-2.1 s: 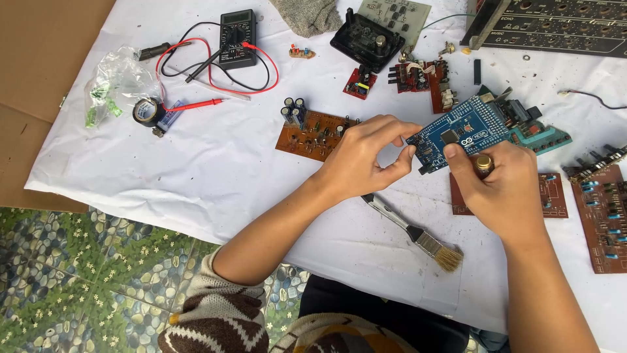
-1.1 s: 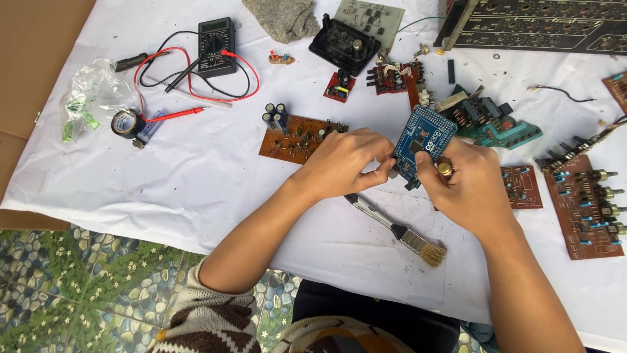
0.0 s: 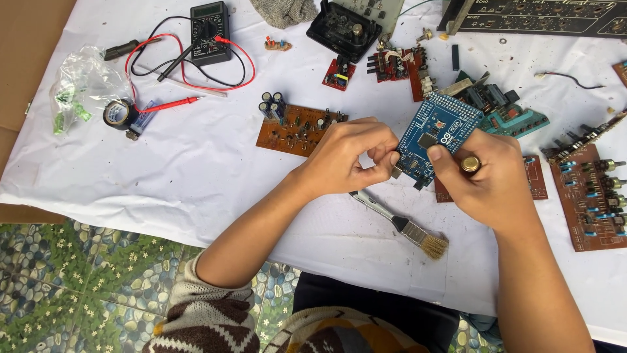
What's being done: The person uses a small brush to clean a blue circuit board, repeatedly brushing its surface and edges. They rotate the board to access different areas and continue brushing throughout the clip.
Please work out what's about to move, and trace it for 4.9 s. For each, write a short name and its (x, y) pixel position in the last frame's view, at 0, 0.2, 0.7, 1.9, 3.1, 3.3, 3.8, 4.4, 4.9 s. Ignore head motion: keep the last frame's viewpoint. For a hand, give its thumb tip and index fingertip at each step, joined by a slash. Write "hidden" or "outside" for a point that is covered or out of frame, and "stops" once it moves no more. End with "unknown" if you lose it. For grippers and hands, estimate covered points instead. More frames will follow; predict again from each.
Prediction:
blue Arduino circuit board: (435, 138) (436, 135) (424, 158) (399, 144) (403, 151) stops
clear tester screwdriver with brass cap: (469, 167) (470, 164) (458, 173) (522, 155) (444, 161) (437, 160) (440, 160) (461, 171) (448, 166)
left hand: (396, 154)/(384, 160) (395, 153)/(382, 159) (401, 154)/(406, 99) (396, 148)/(388, 146) (388, 157)/(380, 161) stops
right hand: (435, 147)/(470, 173) (437, 146)/(472, 171) (428, 165)/(450, 181) (503, 116)/(485, 146) (458, 152)/(465, 184) (445, 143)/(453, 180) (440, 145)/(452, 183) (503, 157)/(490, 185) (478, 147)/(480, 186)

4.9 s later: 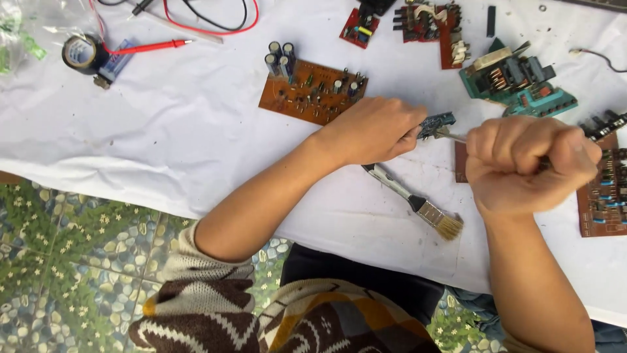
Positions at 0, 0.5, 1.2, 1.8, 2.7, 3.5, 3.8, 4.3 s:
clear tester screwdriver with brass cap: (507, 150) (505, 153) (493, 148) (477, 146) (503, 152) (471, 140) (479, 137) (479, 142)
right hand: (570, 133)/(533, 174) (564, 138)/(532, 176) (555, 130)/(511, 166) (540, 133)/(485, 159) (563, 131)/(526, 173) (497, 114)/(487, 158) (511, 111)/(494, 160) (509, 115)/(485, 160)

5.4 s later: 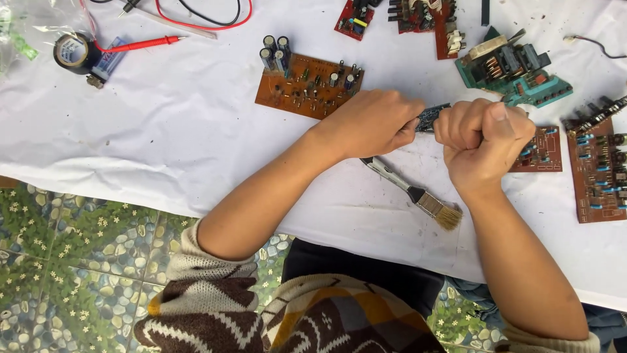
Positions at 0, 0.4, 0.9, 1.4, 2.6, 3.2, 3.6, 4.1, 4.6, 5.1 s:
blue Arduino circuit board: (429, 118) (432, 124) (415, 124) (457, 139) (459, 155) (470, 165) (468, 158) (470, 152) (433, 132) (410, 128)
clear tester screwdriver with brass cap: (470, 128) (465, 127) (502, 118) (576, 136) (582, 132) (602, 143) (586, 131) (573, 124) (560, 114) (480, 117)
left hand: (406, 126)/(398, 128) (408, 134)/(405, 135) (420, 119)/(391, 128) (466, 137)/(441, 152) (470, 157)/(440, 165) (479, 164)/(458, 176) (475, 162)/(450, 164) (469, 163)/(452, 157) (442, 145)/(415, 142) (417, 157)/(395, 114)
right hand: (491, 103)/(477, 149) (490, 103)/(479, 150) (575, 90)/(530, 105) outside/(625, 98) outside outside outside outside/(617, 83) (617, 78)/(618, 80) (492, 80)/(517, 69)

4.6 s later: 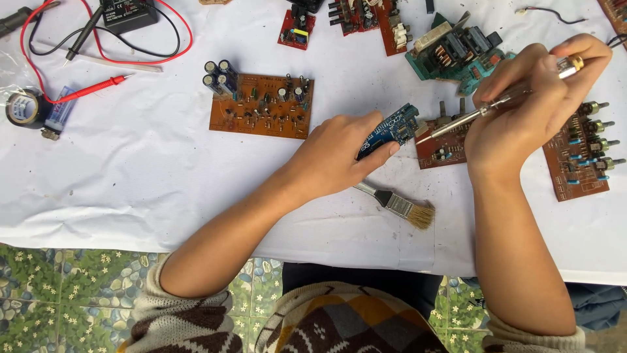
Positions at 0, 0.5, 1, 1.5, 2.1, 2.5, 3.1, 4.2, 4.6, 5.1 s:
blue Arduino circuit board: (385, 134) (368, 131) (376, 134) (395, 148) (398, 151) stops
clear tester screwdriver with brass cap: (500, 102) (421, 115) (439, 110) (495, 111) (476, 141) (460, 165) (447, 147) (460, 154) (471, 160) (479, 164)
left hand: (395, 147)/(370, 146) (380, 158)/(350, 119) (374, 156)/(362, 120) (367, 149)/(374, 145) (382, 152)/(369, 152) (377, 149)/(369, 153) (376, 148)/(372, 154) (379, 149)/(375, 153) (377, 149)/(376, 153) (373, 149)/(376, 153)
right hand: (546, 58)/(549, 59) (424, 77)/(448, 62) (430, 82)/(444, 91) (569, 68)/(531, 80) (530, 120)/(486, 146) (490, 162)/(469, 182) (472, 133)/(461, 159) (481, 148)/(480, 166) (504, 156)/(483, 172) (514, 162)/(485, 177)

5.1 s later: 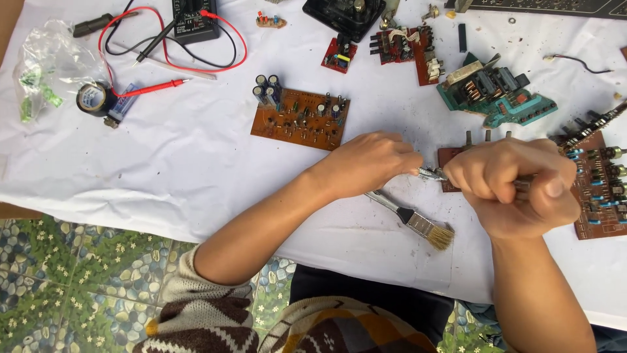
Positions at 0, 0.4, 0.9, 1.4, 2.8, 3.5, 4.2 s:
clear tester screwdriver with brass cap: (504, 182) (499, 175) (508, 179) (487, 177) (472, 153) (492, 157) (475, 165)
right hand: (537, 180)/(508, 197) (535, 169)/(506, 190) (544, 174)/(515, 195) (514, 171)/(492, 190) (496, 128)/(476, 164) (518, 137)/(494, 168) (502, 150)/(480, 175)

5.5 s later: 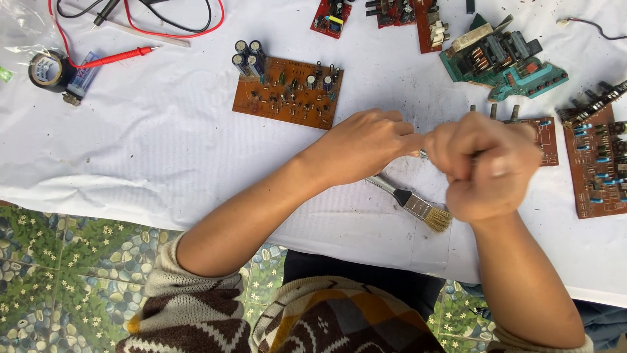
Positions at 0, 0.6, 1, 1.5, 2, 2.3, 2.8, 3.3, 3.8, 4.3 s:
blue Arduino circuit board: (421, 154) (427, 147) (432, 142) (416, 94) (427, 93) (416, 101) (413, 108) (414, 104) (418, 100) (413, 90)
clear tester screwdriver with brass cap: (468, 160) (405, 177) (439, 161) (488, 139) (494, 134) (488, 132) (476, 128) (465, 130) (469, 130) (485, 123)
left hand: (398, 146)/(413, 147) (401, 153)/(390, 157) (395, 130)/(413, 139) (411, 96)/(444, 85) (430, 132)/(450, 85) (436, 136)/(439, 80) (430, 130)/(428, 104) (417, 131)/(426, 123) (418, 126)/(431, 123) (424, 119)/(434, 112)
right hand: (452, 146)/(500, 169) (381, 170)/(397, 176) unknown

